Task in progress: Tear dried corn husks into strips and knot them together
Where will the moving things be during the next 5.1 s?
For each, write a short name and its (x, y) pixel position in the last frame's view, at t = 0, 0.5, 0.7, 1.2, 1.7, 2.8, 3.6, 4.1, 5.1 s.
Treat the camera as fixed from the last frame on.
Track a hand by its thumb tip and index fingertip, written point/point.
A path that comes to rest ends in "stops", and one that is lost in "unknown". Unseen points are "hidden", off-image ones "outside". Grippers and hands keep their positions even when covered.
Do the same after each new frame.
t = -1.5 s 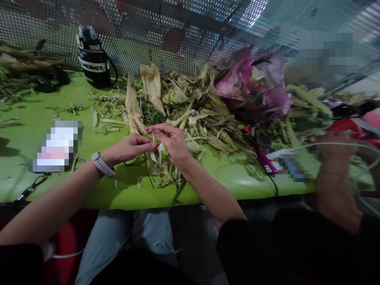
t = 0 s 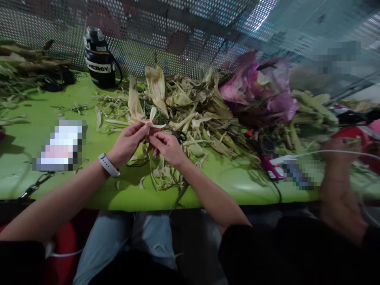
pale corn husk strip: (152, 122) (155, 126) (153, 127) (152, 133) (152, 121) (154, 123) (164, 141) (163, 134) (157, 133)
left hand: (152, 126)/(155, 126) (159, 135)/(155, 132) (160, 135)/(155, 135) (159, 143)/(157, 142) (153, 130)/(155, 123) (155, 131)/(156, 133) (164, 147)/(162, 149) (162, 140)/(161, 144) (157, 135)/(157, 138)
right hand: (147, 138)/(148, 145) (158, 127)/(159, 140) (158, 128)/(162, 142) (157, 130)/(165, 141) (157, 132)/(156, 143) (145, 140)/(147, 146) (168, 125)/(162, 129) (167, 123)/(162, 125) (164, 121)/(162, 129)

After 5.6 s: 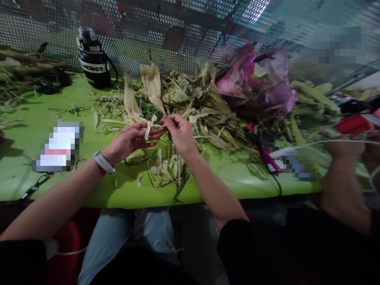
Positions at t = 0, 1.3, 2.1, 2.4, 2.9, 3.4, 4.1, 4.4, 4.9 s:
pale corn husk strip: (151, 126) (160, 125) (168, 124) (175, 119) (146, 122) (145, 119) (167, 116) (141, 118) (126, 116)
left hand: (147, 132)/(150, 128) (145, 127)/(148, 129) (142, 123)/(136, 135) (157, 172)/(157, 168) (138, 118)/(135, 119) (133, 111)/(129, 116) (122, 105)/(118, 106) (144, 121)/(145, 130) (128, 118)/(130, 118)
right hand: (164, 116)/(162, 123) (167, 114)/(167, 116) (183, 106)/(178, 106) (189, 103)/(183, 102) (160, 121)/(157, 125) (158, 124)/(159, 126) (172, 111)/(172, 114) (145, 136)/(142, 136) (167, 125)/(169, 127)

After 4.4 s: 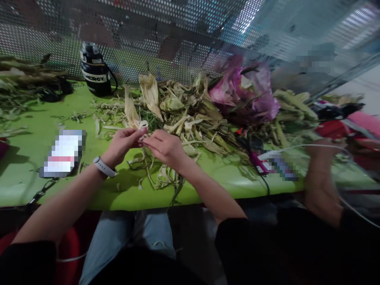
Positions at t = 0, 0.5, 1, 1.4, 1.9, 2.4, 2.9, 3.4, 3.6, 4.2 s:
pale corn husk strip: (143, 127) (128, 124) (138, 120) (135, 130) (134, 128) (137, 128) (139, 127) (136, 133) (133, 136) (134, 136)
black scissors: (170, 139) (170, 139) (169, 138) (173, 136) (172, 137) (168, 135) (160, 134) (167, 133) (169, 134) (165, 137)
left hand: (146, 129)/(146, 137) (131, 126)/(132, 126) (137, 126)/(139, 126) (136, 128)/(139, 137) (136, 127)/(138, 137) (138, 129)/(140, 139) (143, 132)/(143, 142) (140, 127)/(143, 136) (138, 124)/(144, 129) (143, 128)/(146, 133)
right hand: (146, 143)/(143, 142) (166, 132)/(168, 133) (173, 144)/(175, 136) (177, 141)/(179, 138) (176, 144)/(181, 138) (175, 143)/(175, 136) (165, 142)/(167, 137) (170, 137)/(174, 137) (170, 138)/(174, 135) (166, 132)/(167, 132)

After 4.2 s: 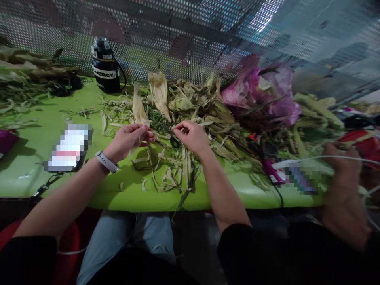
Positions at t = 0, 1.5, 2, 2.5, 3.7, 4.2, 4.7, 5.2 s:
pale corn husk strip: (140, 135) (152, 131) (140, 121) (142, 121) (151, 125) (148, 124) stops
left hand: (150, 127)/(152, 132) (137, 114)/(151, 128) (146, 123)/(145, 122) (145, 126)/(141, 120) (151, 133)/(151, 130) (151, 129)/(149, 130) (152, 130)/(151, 131) (153, 130)/(152, 131)
right hand: (174, 132)/(174, 132) (159, 115)/(152, 118) (150, 132)/(145, 135) (147, 138)/(143, 144) (157, 131)/(157, 132) (155, 136)/(156, 128) (154, 139)/(151, 137) (156, 134)/(155, 134)

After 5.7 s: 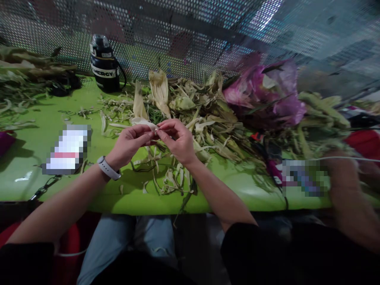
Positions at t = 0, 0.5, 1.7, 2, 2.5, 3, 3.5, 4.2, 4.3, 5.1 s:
pale corn husk strip: (147, 124) (147, 125) (148, 127) (149, 126) (149, 124) (150, 121) (155, 130) stops
left hand: (157, 134)/(157, 131) (156, 136)/(156, 135) (156, 140)/(156, 141) (156, 137)/(155, 139) (159, 141)/(156, 139) (157, 140)/(155, 131) (156, 138)/(153, 134) stops
right hand: (158, 132)/(160, 130) (155, 135)/(159, 129) (157, 140)/(157, 139) (155, 136)/(159, 129) (155, 136)/(157, 125) (156, 135)/(159, 124) (157, 135)/(160, 123) (159, 134)/(161, 123) (162, 132)/(162, 122) (161, 137)/(154, 137)

